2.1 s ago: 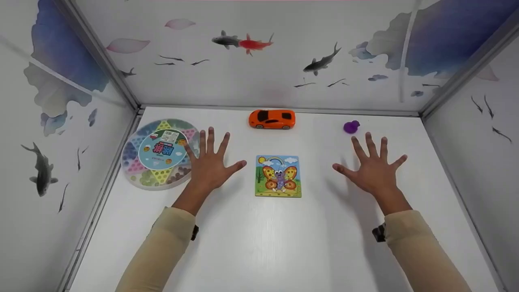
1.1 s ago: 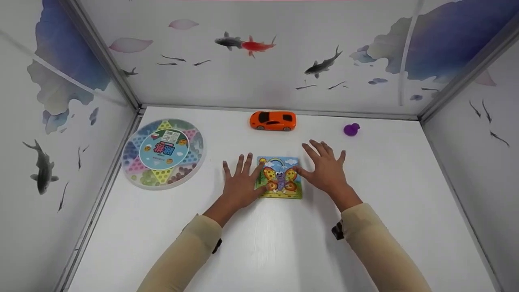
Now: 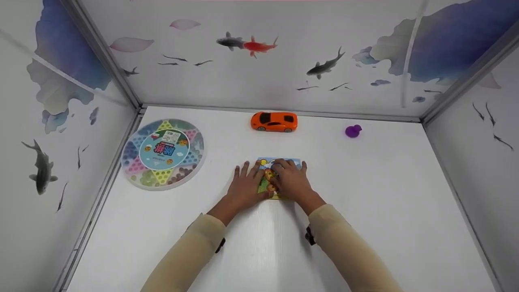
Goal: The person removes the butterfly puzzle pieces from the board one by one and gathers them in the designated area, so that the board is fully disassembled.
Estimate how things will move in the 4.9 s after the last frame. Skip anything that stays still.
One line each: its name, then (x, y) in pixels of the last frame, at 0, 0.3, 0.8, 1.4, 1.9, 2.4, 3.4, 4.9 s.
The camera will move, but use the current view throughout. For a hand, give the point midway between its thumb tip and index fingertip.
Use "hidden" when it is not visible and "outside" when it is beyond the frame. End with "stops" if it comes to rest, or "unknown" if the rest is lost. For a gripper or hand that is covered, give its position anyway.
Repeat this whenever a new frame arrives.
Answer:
puzzle piece with yellow sun: (266, 165) (266, 165) (264, 165) hidden hidden hidden (276, 164) (318, 164)
right hand: (275, 174) (271, 172) (269, 171) (266, 170) (266, 170) (266, 169) (277, 166) (321, 168)

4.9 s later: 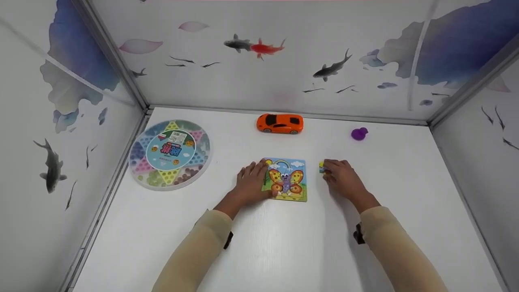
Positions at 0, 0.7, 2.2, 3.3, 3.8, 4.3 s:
right hand: (326, 170) (326, 171) (289, 169) (285, 169) stops

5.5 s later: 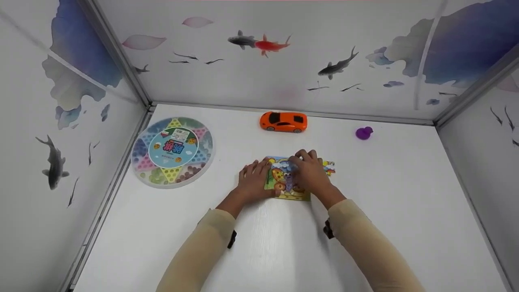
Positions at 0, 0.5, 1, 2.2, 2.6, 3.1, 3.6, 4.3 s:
blue puzzle piece with rainbow: (292, 165) (309, 163) (327, 164) (345, 168) stops
right hand: (293, 166) (309, 165) (329, 165) (347, 170) (346, 170) (344, 167) (321, 168) (308, 170)

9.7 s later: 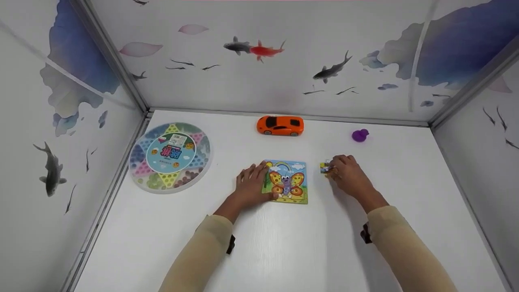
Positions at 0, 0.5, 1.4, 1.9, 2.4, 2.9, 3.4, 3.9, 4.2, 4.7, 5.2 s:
puzzle piece with cloud and wing tip: (332, 166) (353, 167) (359, 169) stops
right hand: (333, 171) (354, 173) (361, 176) (361, 176) (361, 176) (361, 176) (357, 171) (323, 169) (301, 174) (278, 185) (274, 184)

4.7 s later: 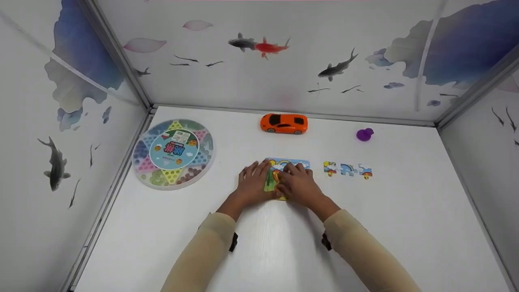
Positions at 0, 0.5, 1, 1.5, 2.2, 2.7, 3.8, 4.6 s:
puzzle piece with green tree and wing: (272, 178) (272, 178) (272, 177) (271, 177) (273, 177) (284, 174) (325, 180) (329, 183)
right hand: (281, 183) (277, 182) (275, 178) (276, 177) (275, 178) (285, 177) (326, 182) (331, 186)

